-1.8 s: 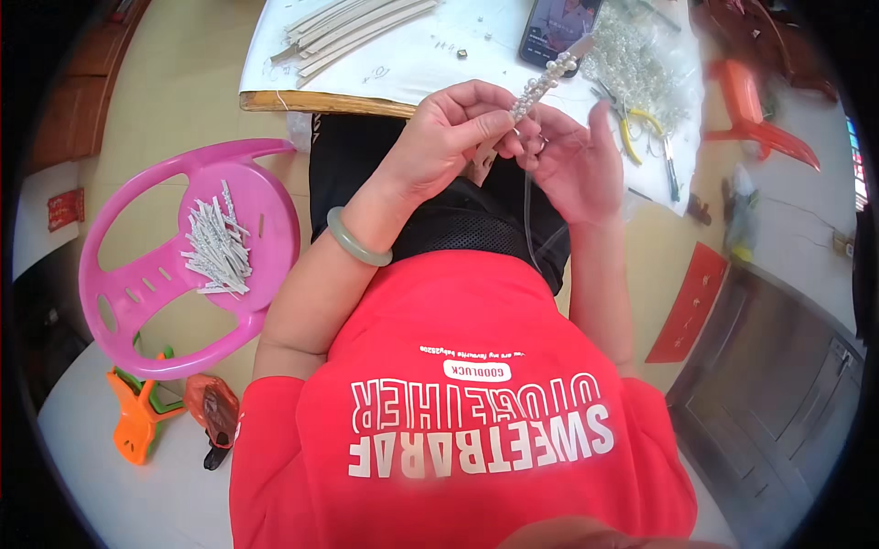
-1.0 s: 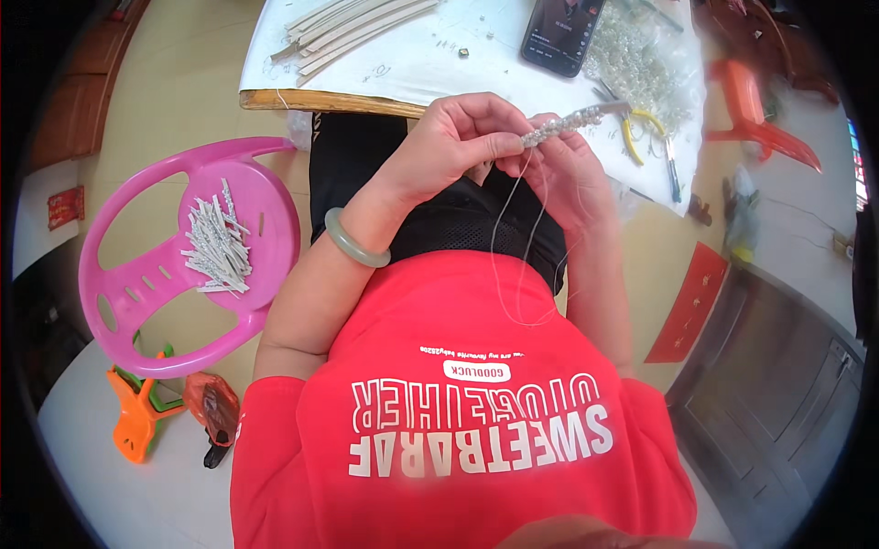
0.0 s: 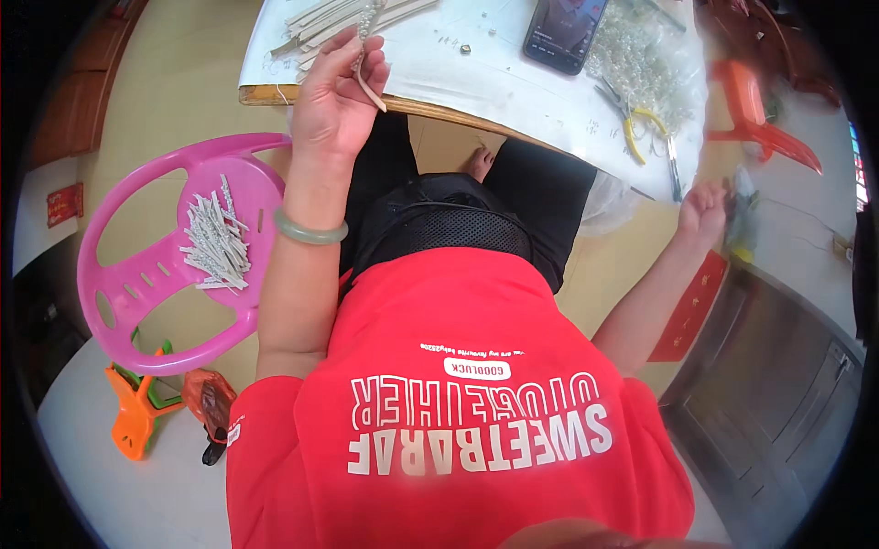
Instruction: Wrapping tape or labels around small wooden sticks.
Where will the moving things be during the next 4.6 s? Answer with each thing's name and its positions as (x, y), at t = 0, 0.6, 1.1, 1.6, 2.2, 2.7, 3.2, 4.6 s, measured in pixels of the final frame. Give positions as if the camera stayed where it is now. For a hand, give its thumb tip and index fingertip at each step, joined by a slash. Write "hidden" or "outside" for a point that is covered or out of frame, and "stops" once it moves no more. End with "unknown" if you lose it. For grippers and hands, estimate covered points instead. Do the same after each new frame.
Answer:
beige strip with pearl beads: (363, 38) (368, 41) (450, 62) (489, 105) (501, 112) stops
needle with thin white thread: hidden hidden (529, 219) (528, 278) (521, 227) (529, 227) (531, 219) (518, 219)
left hand: (348, 49)/(350, 31) (355, 43)/(365, 9) (438, 72)/(448, 59) (487, 110)/(490, 96) (500, 120)/(497, 105) (499, 125)/(501, 112) (495, 134)/(505, 127) (496, 131)/(499, 131)
right hand: (713, 186)/(716, 184) (732, 193)/(723, 185) (692, 132)/(683, 127) (554, 110)/(548, 106) (517, 123)/(519, 120) (515, 128)/(515, 120) (515, 129)/(516, 122) (512, 115)/(516, 121)

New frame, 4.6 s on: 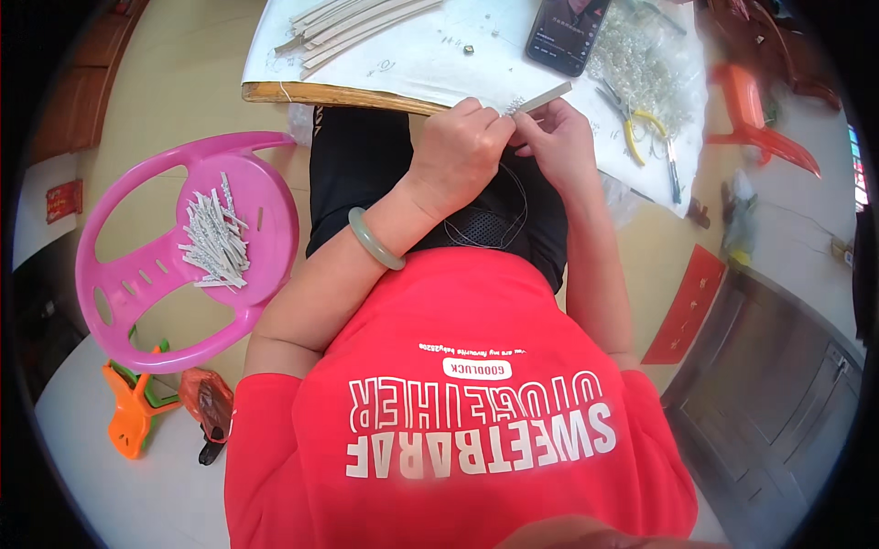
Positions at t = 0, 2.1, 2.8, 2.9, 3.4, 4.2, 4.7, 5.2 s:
beige strip with pearl beads: (505, 117) (511, 120) (518, 126) (532, 129) (510, 121) (516, 120) (506, 135) (491, 114)
needle with thin white thread: (519, 220) (530, 224) (535, 223) (549, 228) (531, 228) (536, 229) (505, 214) (584, 124)
right hand: (516, 116)/(520, 122) (525, 121)/(525, 112) (538, 114)/(540, 106) (567, 101)/(569, 94) (533, 120)/(532, 119) (531, 116)/(536, 106) (625, 85)/(624, 76) (738, 139)/(744, 135)

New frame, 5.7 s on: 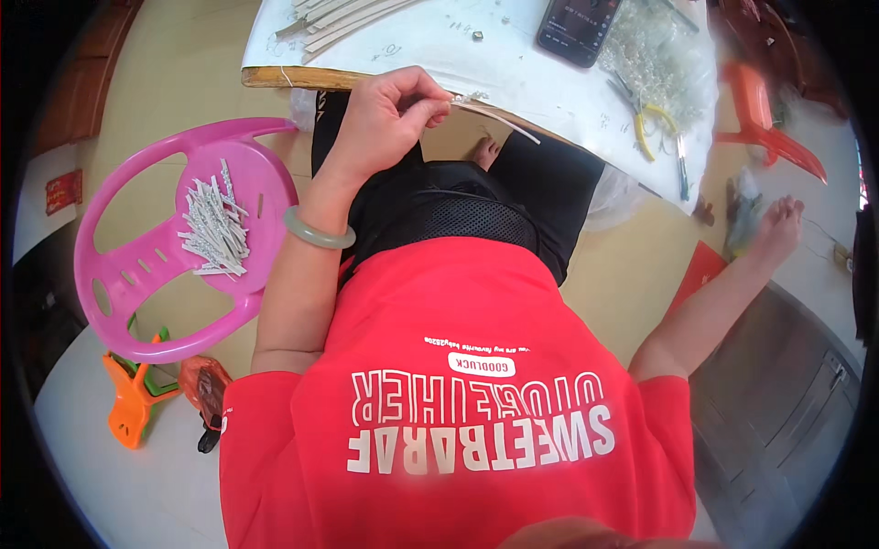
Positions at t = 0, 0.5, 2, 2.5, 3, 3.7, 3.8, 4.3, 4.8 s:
beige strip with pearl beads: (459, 100) (462, 105) (474, 94) (465, 100) (459, 98) (458, 98) (459, 98) (477, 112) (477, 111)
left hand: (439, 110)/(446, 107) (467, 122)/(474, 101) (479, 105)/(491, 107) (472, 93)/(489, 91) (466, 89)/(481, 79) (463, 97)/(471, 94) (464, 100)/(470, 95) (483, 114)/(485, 106) (487, 115)/(486, 106)
right hand: (791, 200)/(793, 204) (808, 214)/(806, 213) unknown

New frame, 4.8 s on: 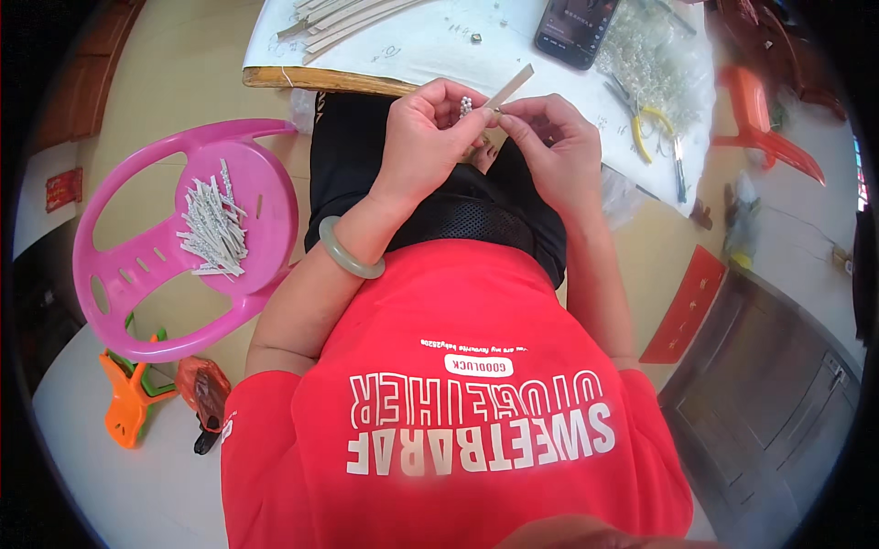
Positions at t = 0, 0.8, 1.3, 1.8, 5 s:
left hand: (488, 117)/(488, 107) (490, 120)/(488, 105) (486, 125)/(483, 112) (482, 133)/(483, 125) (500, 119)/(501, 120)

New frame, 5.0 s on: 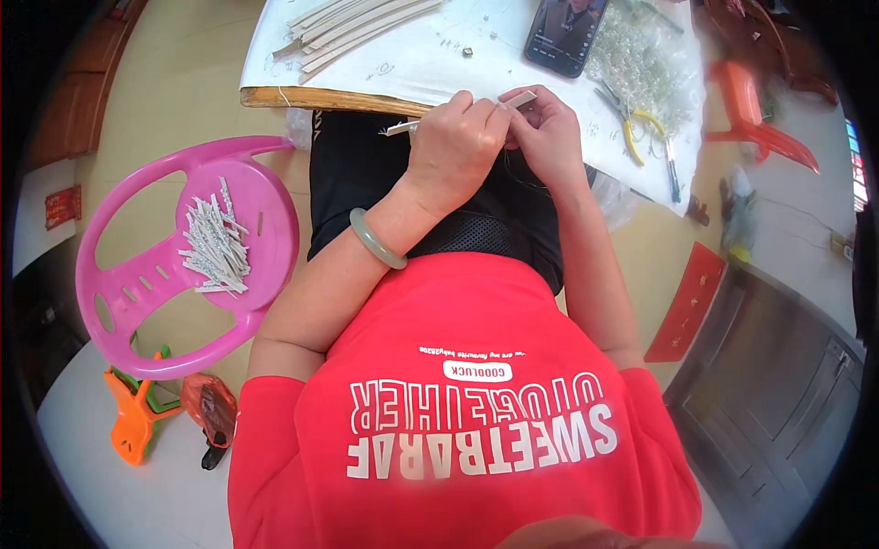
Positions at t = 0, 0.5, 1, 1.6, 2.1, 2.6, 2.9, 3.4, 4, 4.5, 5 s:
beige strip with pearl beads: (467, 115) (469, 117) (472, 120) (500, 137) (502, 151) (492, 139) (499, 142) (519, 213) (373, 129) (390, 118) (475, 113)
needle with thin white thread: (519, 178) (520, 181) (522, 183) (509, 239) (497, 235) (485, 250) (475, 243) (541, 203) hidden hidden hidden
left hand: (494, 124)/(495, 125) (495, 126)/(496, 127) (498, 128)/(499, 129) (507, 143)/(511, 135) (508, 160)/(514, 149) (503, 151)/(506, 140) (504, 152)/(508, 146) (517, 218)/(531, 213) (337, 103)/(374, 93) (382, 102)/(412, 83) (480, 114)/(482, 98)
right hand: (504, 109)/(502, 106) (504, 112)/(504, 108) (505, 113)/(506, 110) (621, 90)/(615, 77) (526, 145)/(526, 138) (542, 124)/(536, 116) (532, 131)/(527, 124) (581, 116)/(575, 109) (734, 209)/(731, 201) (727, 210)/(725, 200) (559, 120)/(555, 110)

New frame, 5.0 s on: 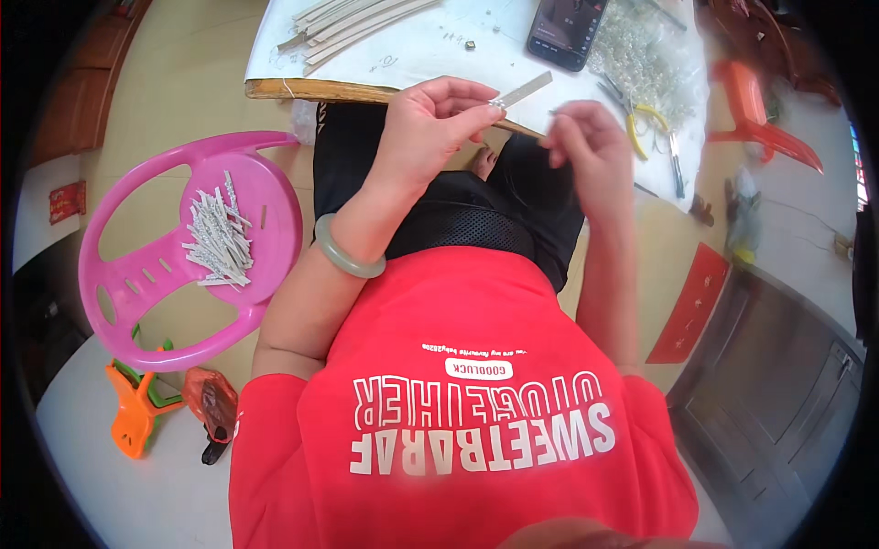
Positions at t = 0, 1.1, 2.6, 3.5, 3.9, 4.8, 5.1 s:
beige strip with pearl beads: (483, 111) (490, 137) (498, 113) (500, 115) (496, 121) (350, 77) (480, 104)
needle with thin white thread: hidden (543, 201) (526, 225) (531, 231) (527, 229) (577, 192) (595, 178)
left hand: (489, 112)/(491, 96) (500, 127)/(508, 125) (499, 116)/(503, 115) (504, 122)/(509, 124) (505, 119)/(512, 119) (366, 64)/(368, 53) (478, 102)/(482, 96)
right hand: (567, 120)/(563, 110) (529, 129)/(531, 123) (520, 104)/(514, 113) (555, 114)/(562, 103) (518, 119)/(520, 107) (775, 215)/(775, 212) (621, 132)/(616, 120)

